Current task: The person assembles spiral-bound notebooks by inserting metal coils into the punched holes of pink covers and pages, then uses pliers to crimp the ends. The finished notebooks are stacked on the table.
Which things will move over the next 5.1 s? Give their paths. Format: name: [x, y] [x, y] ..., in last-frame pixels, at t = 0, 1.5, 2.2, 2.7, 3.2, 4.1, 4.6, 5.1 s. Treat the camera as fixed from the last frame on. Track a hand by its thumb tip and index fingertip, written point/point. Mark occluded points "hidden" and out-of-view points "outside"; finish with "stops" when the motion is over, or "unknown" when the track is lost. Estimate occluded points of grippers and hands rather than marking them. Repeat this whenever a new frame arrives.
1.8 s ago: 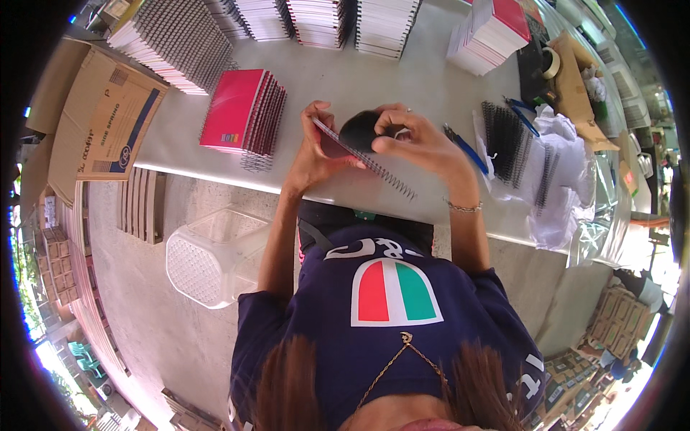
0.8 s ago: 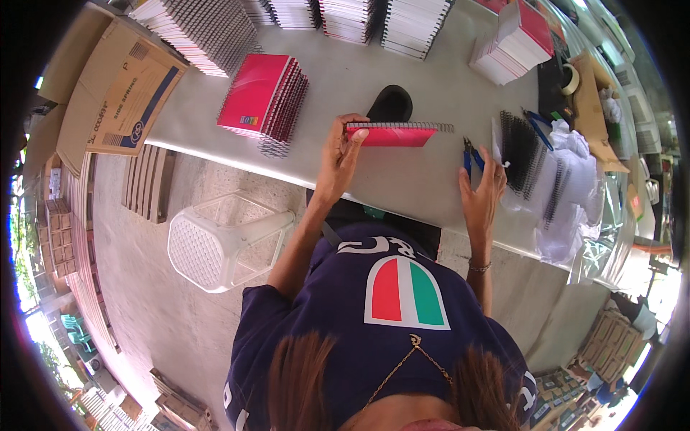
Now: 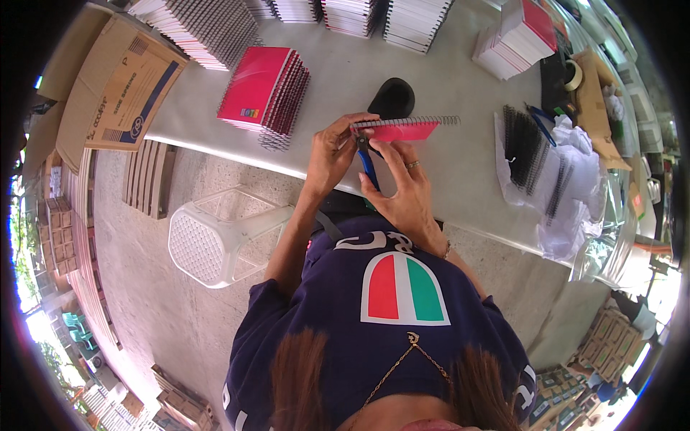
pink notebook: [399, 131] [253, 97] [255, 82] stops
pink notebook: [538, 24] [538, 24] [538, 24] [545, 22] [427, 144] [410, 141] [401, 140] [396, 139]
blue-handled pliers: [367, 162] [471, 145] [488, 154] stops
left hand: [355, 137]/[373, 117] [287, 50]/[308, 50] [287, 46]/[320, 27] [381, 92]/[404, 70] [397, 140]/[406, 110] [400, 144]/[418, 130] [408, 147]/[417, 127] [430, 156]/[409, 140]
right hand: [368, 174]/[376, 141] [465, 153]/[476, 136] [553, 37]/[553, 42] [556, 53]/[562, 45] [441, 154]/[450, 140] [426, 148]/[431, 135] [542, 194]/[554, 191] [544, 207]/[551, 208]

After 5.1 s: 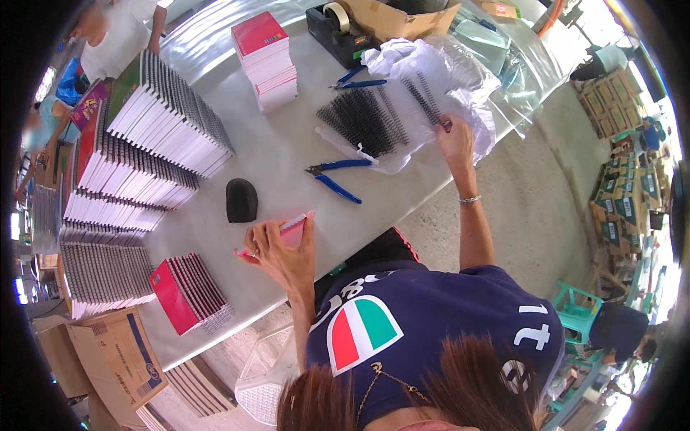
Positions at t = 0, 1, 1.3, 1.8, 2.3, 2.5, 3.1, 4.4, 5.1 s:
pink notebook: [280, 234] [283, 229] [282, 229] [280, 227] [285, 224] [271, 235] [245, 250] [262, 253] [263, 242]
black rubber pad: [241, 200] [241, 200] [241, 200] [241, 200] [241, 200] [241, 200] [241, 202] [277, 224] [274, 232]
black spiral coil: [427, 108] [320, 196] [317, 204] [311, 197] [295, 201] [292, 208] [284, 223] [313, 241] [315, 234]
left hand: [310, 218]/[285, 227] [312, 214]/[290, 217] [312, 214]/[290, 216] [301, 216]/[286, 213] [285, 221]/[263, 213] [274, 228]/[242, 229] [247, 250]/[223, 254] [279, 251]/[240, 248] [281, 247]/[225, 238]
right hand: [437, 124]/[443, 117] [321, 204]/[315, 195] [319, 204]/[311, 198] [310, 204]/[309, 197] [301, 209]/[297, 201] [292, 222]/[288, 214] [258, 227]/[253, 210] [302, 253]/[290, 232] [290, 240]/[291, 225]

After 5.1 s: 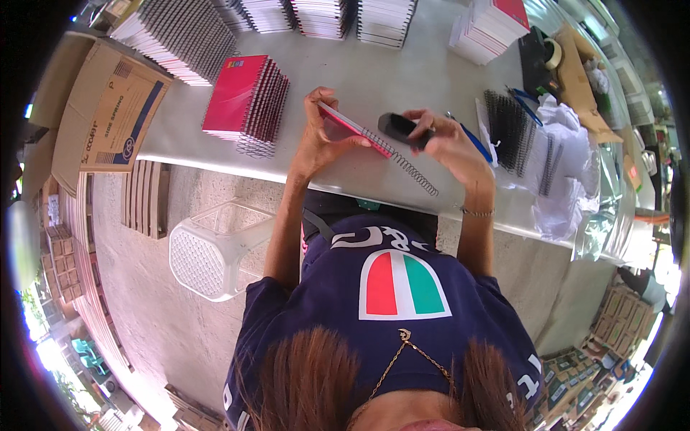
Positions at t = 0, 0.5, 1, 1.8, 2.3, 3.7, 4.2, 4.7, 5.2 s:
pink notebook: [354, 128] [354, 134] [358, 130] [371, 122] [374, 122] [381, 123] [218, 75] [231, 92] [231, 92]
black rubber pad: [402, 129] [384, 135] [368, 118] [374, 94] stops
blue-handled pliers: [472, 139] [472, 139] [472, 139] [472, 139] [462, 136] [384, 169] [451, 128] [460, 133] [460, 133]
black spiral coil: [405, 165] [412, 168] [391, 150] [380, 116] [379, 104] [381, 107] [192, 58] [253, 96] [253, 96]
left hand: [368, 146]/[331, 93] [368, 148]/[335, 92] [370, 149]/[342, 93] [370, 125]/[340, 91] [347, 119]/[341, 115] [350, 139]/[350, 122] [183, 94]/[179, 91] [206, 113]/[205, 118] [189, 127]/[181, 123]
right hand: [399, 148]/[402, 139] [410, 159]/[401, 145] [386, 141]/[385, 131] [386, 97]/[395, 71] [447, 142]/[462, 121] [386, 147]/[362, 149] [445, 128]/[450, 112] [493, 91]/[501, 80] [525, 19]/[524, 30]

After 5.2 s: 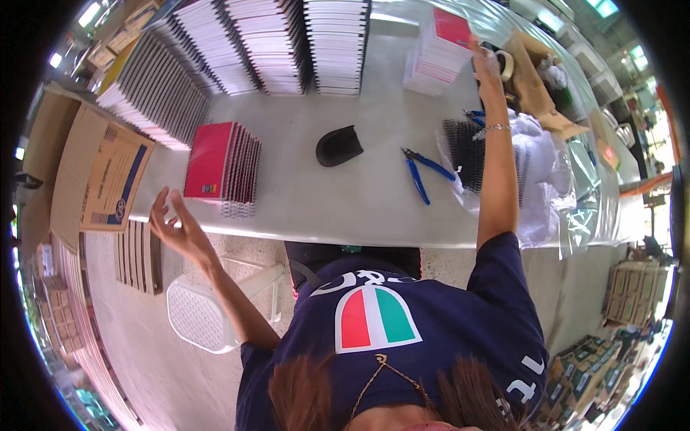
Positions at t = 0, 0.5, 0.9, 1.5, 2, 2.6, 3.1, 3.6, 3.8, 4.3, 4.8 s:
pink notebook: [453, 28] [456, 42] [351, 150] [332, 188] [337, 186] [339, 192] [336, 188] [336, 186] [336, 185] [337, 180] [334, 179]
black spiral coil: hidden hidden hidden [515, 177] [520, 157] [440, 168] [392, 188] [394, 186] [394, 184] [385, 171] [381, 172]
left hand: [176, 193]/[169, 189] [322, 133]/[307, 113] [333, 151]/[334, 144] [360, 195]/[344, 179] [361, 189]/[347, 177] [370, 195]/[355, 185] [372, 195]/[356, 184] [371, 191]/[353, 179] [358, 188]/[352, 175] [338, 182]/[327, 166] [357, 185]/[327, 162]
right hand: [474, 39]/[475, 48] [468, 64]/[470, 67] [471, 158]/[475, 152] [492, 184]/[500, 186] [514, 160]/[519, 155] [439, 171]/[440, 161] [389, 193]/[390, 183] [390, 189]/[389, 184] [385, 186]/[388, 179] [380, 173]/[378, 167] [371, 176]/[373, 169]

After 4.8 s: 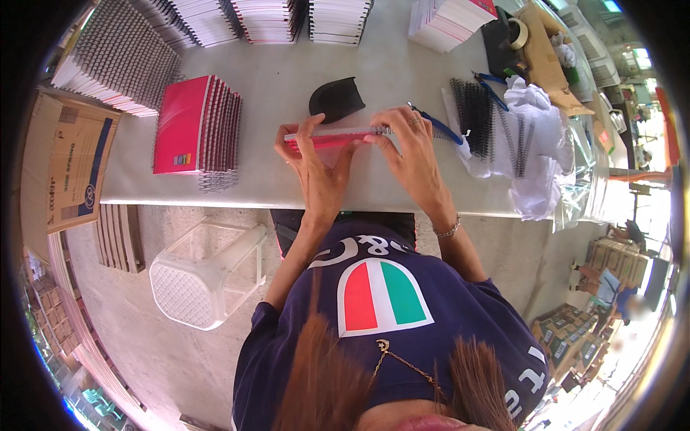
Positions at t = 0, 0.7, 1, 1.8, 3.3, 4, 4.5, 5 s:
pink notebook: [329, 138] [284, 151] [289, 151] [348, 155] [344, 196] [346, 186] [333, 149] [328, 141]
black rubber pad: [336, 100] [339, 97] [353, 117] [367, 134] [328, 147] [327, 99] [334, 105] [334, 105]
blue-handled pliers: [438, 125] [438, 125] [438, 125] [438, 125] [438, 125] [438, 125] [427, 136] [317, 180]
black spiral coil: [384, 130] [378, 172] [373, 182] [371, 176] [356, 160] [339, 134] [348, 118] [358, 122]
left hand: [355, 144]/[322, 119] [324, 167]/[284, 140] [330, 172]/[288, 137] [331, 164]/[287, 135] [318, 155]/[285, 111] [327, 144]/[299, 108] [315, 130]/[312, 119] [322, 139]/[320, 123]
right hand: [373, 135]/[376, 127] [354, 126]/[352, 97] [360, 156]/[356, 126] [377, 159]/[364, 150] [345, 152]/[342, 141] [337, 106]/[339, 85] [419, 142]/[431, 115] [327, 184]/[324, 151]

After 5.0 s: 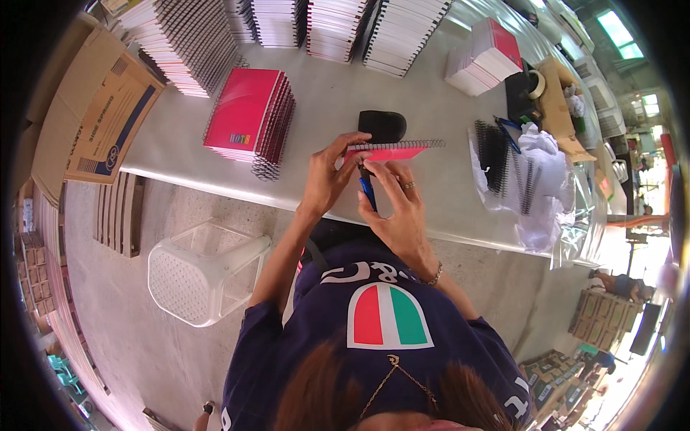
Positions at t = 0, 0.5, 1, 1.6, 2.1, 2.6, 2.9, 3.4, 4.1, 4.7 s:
pink notebook: [386, 152] [391, 152] [382, 151] [225, 100] [243, 119] [256, 104] stops
pink notebook: [506, 42] [506, 42] [506, 42] [506, 42] [506, 42] [506, 42] [503, 42] [527, 46] [364, 152] [365, 157]
blue-handled pliers: [367, 185] [365, 184] [405, 196] [446, 156] [448, 157] [456, 163] stops
black spiral coil: [397, 145] [397, 140] [383, 130] [237, 91] hidden hidden hidden hidden hidden hidden
black spiral coil: hidden hidden hidden hidden hidden hidden hidden hidden [511, 174] [534, 162]
left hand: [365, 154]/[365, 140] [355, 156]/[361, 143] [344, 154]/[342, 142] [230, 40]/[257, 38] [270, 73]/[286, 74] [263, 72]/[288, 51] [337, 125]/[358, 101] [418, 114]/[418, 84] [364, 153]/[372, 143] [379, 162]/[368, 147]
right hand: [364, 195]/[370, 163] [362, 192]/[367, 162] [399, 186]/[391, 167] [442, 162]/[447, 146] [444, 162]/[449, 147] [516, 87]/[517, 79] [505, 50]/[501, 54] [515, 65]/[524, 62] [509, 194]/[517, 195] [543, 168]/[537, 160]

